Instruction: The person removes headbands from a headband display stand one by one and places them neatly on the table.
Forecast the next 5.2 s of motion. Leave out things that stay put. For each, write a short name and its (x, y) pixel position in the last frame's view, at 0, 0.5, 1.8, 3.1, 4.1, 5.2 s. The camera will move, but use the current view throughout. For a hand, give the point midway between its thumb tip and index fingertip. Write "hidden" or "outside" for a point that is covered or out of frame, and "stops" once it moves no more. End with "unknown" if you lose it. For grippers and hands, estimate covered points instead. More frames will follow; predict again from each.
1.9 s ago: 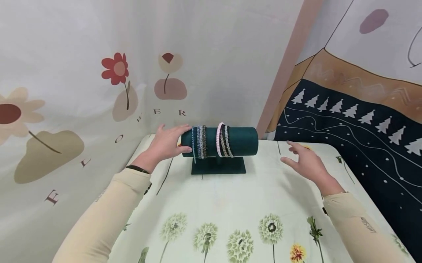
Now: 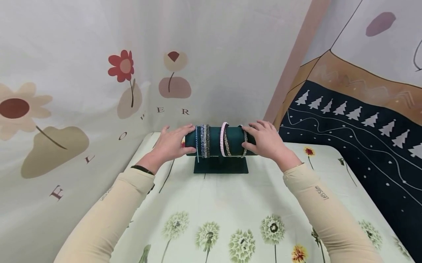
black rhinestone headband: (245, 141) (247, 141) (248, 141) (265, 142) (277, 149) (266, 168)
right hand: (238, 136) (239, 139) (239, 140) (258, 141) (270, 150) (262, 170)

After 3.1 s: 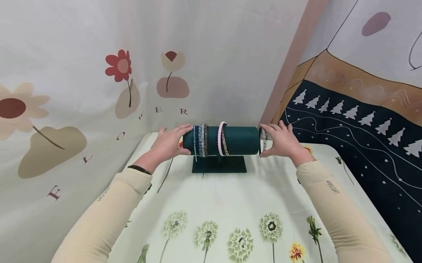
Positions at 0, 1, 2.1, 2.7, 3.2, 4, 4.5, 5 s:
black rhinestone headband: (263, 141) (275, 148) (265, 167) (260, 168) stops
right hand: (256, 140) (268, 149) (260, 169) (254, 170) (257, 165) (257, 163) (256, 165) (256, 166)

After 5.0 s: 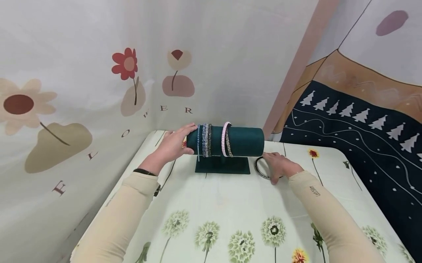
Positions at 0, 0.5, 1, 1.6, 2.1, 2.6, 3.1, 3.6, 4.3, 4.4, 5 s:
right hand: (260, 168) (259, 161) (267, 153) (263, 141) (238, 139) (216, 141) (215, 141) (216, 141) (221, 139) (222, 140) (219, 139)

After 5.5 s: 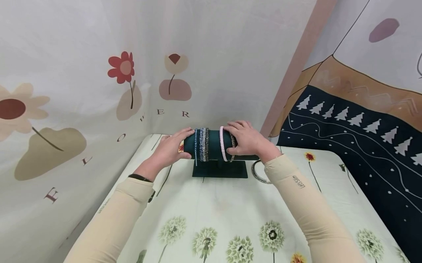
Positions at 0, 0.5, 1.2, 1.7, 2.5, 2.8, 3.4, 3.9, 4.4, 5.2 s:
black gold-beaded headband: (233, 144) (234, 143) (240, 142) (241, 143) (250, 141) (244, 142) (241, 142) (245, 140) (257, 139) (271, 146)
pink headband: (222, 144) (222, 144) (222, 144) (222, 144) (222, 144) (222, 144) (224, 144) (225, 144) (236, 144) (236, 144)
right hand: (220, 139) (219, 140) (226, 139) (231, 143) (238, 141) (234, 142) (225, 143) (228, 142) (239, 138) (257, 144)

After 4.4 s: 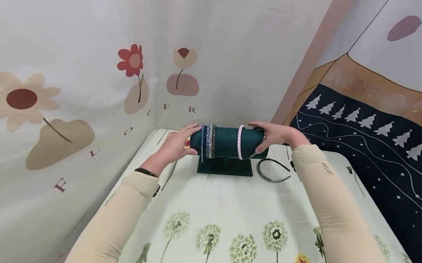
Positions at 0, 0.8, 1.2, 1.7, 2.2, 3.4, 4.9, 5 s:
black gold-beaded headband: (264, 137) (279, 145) (298, 154) (332, 169) (309, 176) (305, 175) (322, 179) (322, 179)
right hand: (246, 136) (264, 143) (288, 148) (320, 163) (296, 171) (290, 172) (298, 147) (295, 145)

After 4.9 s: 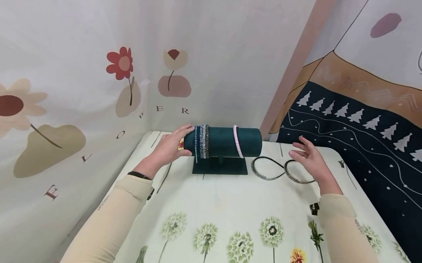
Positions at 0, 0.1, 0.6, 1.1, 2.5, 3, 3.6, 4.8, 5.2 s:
pink headband: (237, 142) (237, 142) (237, 142) (236, 142) (243, 141) (247, 141) (248, 140) (262, 140) (274, 141)
right hand: (290, 144) (287, 142) (259, 134) (232, 141) (234, 141) (238, 141) (239, 141) (250, 141) (264, 141)

